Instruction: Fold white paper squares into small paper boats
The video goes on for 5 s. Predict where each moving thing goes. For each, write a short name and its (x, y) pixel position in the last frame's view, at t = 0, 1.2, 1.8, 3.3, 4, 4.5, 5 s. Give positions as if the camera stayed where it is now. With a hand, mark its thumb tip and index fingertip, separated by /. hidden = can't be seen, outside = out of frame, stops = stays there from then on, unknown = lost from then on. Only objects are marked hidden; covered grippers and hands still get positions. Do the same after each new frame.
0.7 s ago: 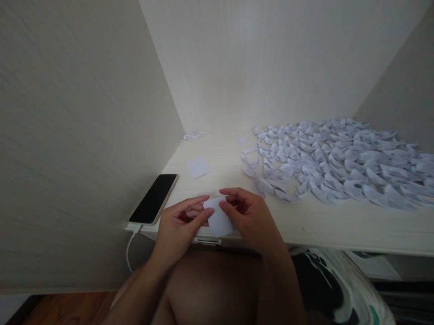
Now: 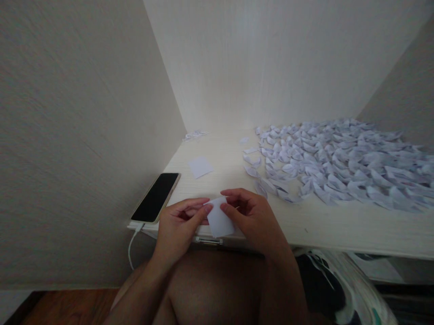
white paper square: (220, 218) (221, 222) (220, 223) outside hidden (308, 146) (214, 159)
left hand: (213, 205)/(210, 199) (218, 209)/(214, 201) (214, 211)/(212, 203) outside unknown
right hand: (221, 205)/(218, 195) (221, 202)/(221, 211) (223, 201)/(221, 214) (275, 278)/(262, 284) outside/(407, 282) (342, 149)/(306, 159) (212, 151)/(222, 151)

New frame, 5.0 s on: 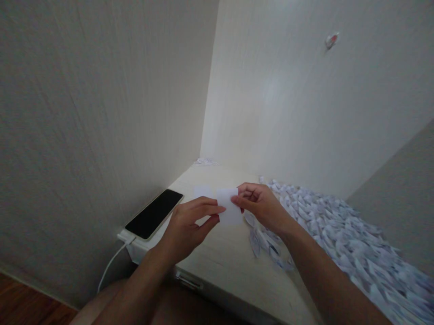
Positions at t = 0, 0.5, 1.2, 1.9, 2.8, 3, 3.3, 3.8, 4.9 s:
white paper square: (229, 204) (221, 203) (222, 206) (220, 211) (221, 213) (221, 212) (223, 209) (225, 209) (224, 214)
left hand: (220, 214)/(226, 211) (215, 214)/(219, 209) (217, 208)/(216, 196) (217, 209)/(214, 204) (223, 210)/(220, 213) (221, 208)/(221, 210) (222, 207)/(223, 210) (224, 210)/(223, 211) (229, 215)/(227, 214)
right hand: (230, 197)/(235, 198) (223, 211)/(219, 212) (224, 206)/(226, 215) (222, 208)/(223, 205) (223, 207)/(221, 214) (223, 206)/(220, 211) (227, 204)/(225, 209) (229, 204)/(228, 209) (226, 207)/(225, 210)

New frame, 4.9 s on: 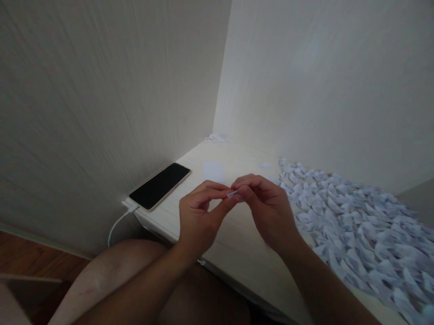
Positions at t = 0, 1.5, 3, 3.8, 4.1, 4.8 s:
left hand: (241, 196)/(237, 194) (229, 190)/(236, 185) (227, 191)/(230, 195) (231, 194)/(216, 181) (229, 191)/(218, 180) (232, 194)/(227, 179)
right hand: (237, 185)/(235, 189) (237, 189)/(233, 190) (238, 194)/(232, 197) (235, 189)/(234, 196) stops

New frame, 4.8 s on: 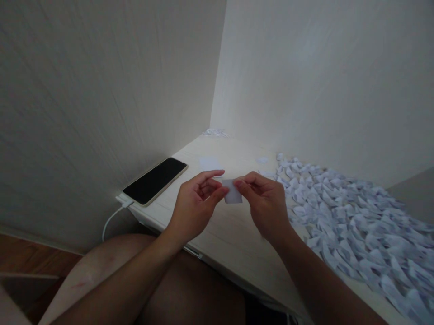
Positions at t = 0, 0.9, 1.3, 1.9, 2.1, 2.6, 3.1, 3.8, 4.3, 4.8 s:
white paper square: (233, 191) (231, 191) (232, 189) (235, 197) (234, 197) (226, 201) (220, 203) (208, 209) (208, 209) (206, 212)
left hand: (229, 188)/(224, 173) (232, 200)/(224, 166) (233, 195)/(232, 171) (234, 207)/(236, 182) (233, 204)/(236, 186) (228, 192)/(224, 187) (214, 194)/(215, 193) (205, 199)/(209, 196) (201, 204)/(213, 205) (201, 206)/(215, 209)
right hand: (233, 180)/(232, 188) (234, 180)/(233, 187) (239, 175)/(236, 190) (241, 180)/(237, 194) (239, 180)/(237, 188) (228, 185)/(227, 192) (228, 190)/(228, 193) (212, 214)/(212, 211) (212, 211)/(209, 207) (213, 210)/(211, 212)

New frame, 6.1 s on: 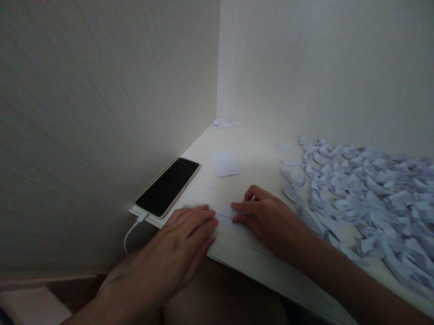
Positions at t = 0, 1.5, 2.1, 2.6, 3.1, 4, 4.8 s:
white paper square: (224, 217) (234, 222) (233, 224) (237, 229) (232, 236) (279, 219) (272, 226)
left hand: (208, 238)/(222, 220) (226, 236)/(234, 221) (225, 237)/(236, 225) (229, 237)/(233, 225) (234, 223)/(233, 224) (295, 245)/(266, 217) (285, 249)/(271, 222)
right hand: (237, 213)/(232, 214) (241, 222)/(232, 218) (240, 221)/(230, 208) (255, 267)/(244, 235) (205, 296)/(236, 245) (285, 228)/(289, 200) (278, 235)/(273, 217)

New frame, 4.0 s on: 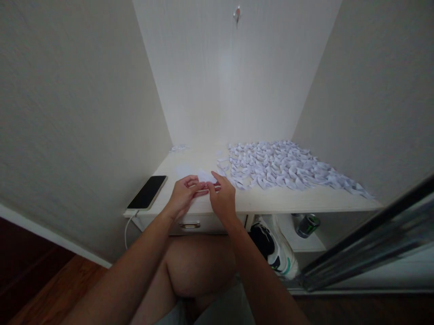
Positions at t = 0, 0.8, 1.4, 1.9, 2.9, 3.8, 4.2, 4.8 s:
white paper square: (205, 179) (203, 182) (208, 189) (206, 191) (202, 187) stops
left hand: (207, 182)/(202, 181) (207, 186)/(203, 182) (208, 193)/(205, 187) (205, 194)/(205, 187) (207, 192)/(203, 186) (209, 198)/(206, 190) (208, 189)/(205, 192) (205, 187)/(203, 191)
right hand: (210, 182)/(211, 172) (207, 185)/(203, 179) (209, 185)/(211, 183) (208, 185)/(210, 185) (206, 189)/(205, 189) (206, 191)/(207, 185) (204, 189)/(207, 185) (208, 191)/(206, 184)

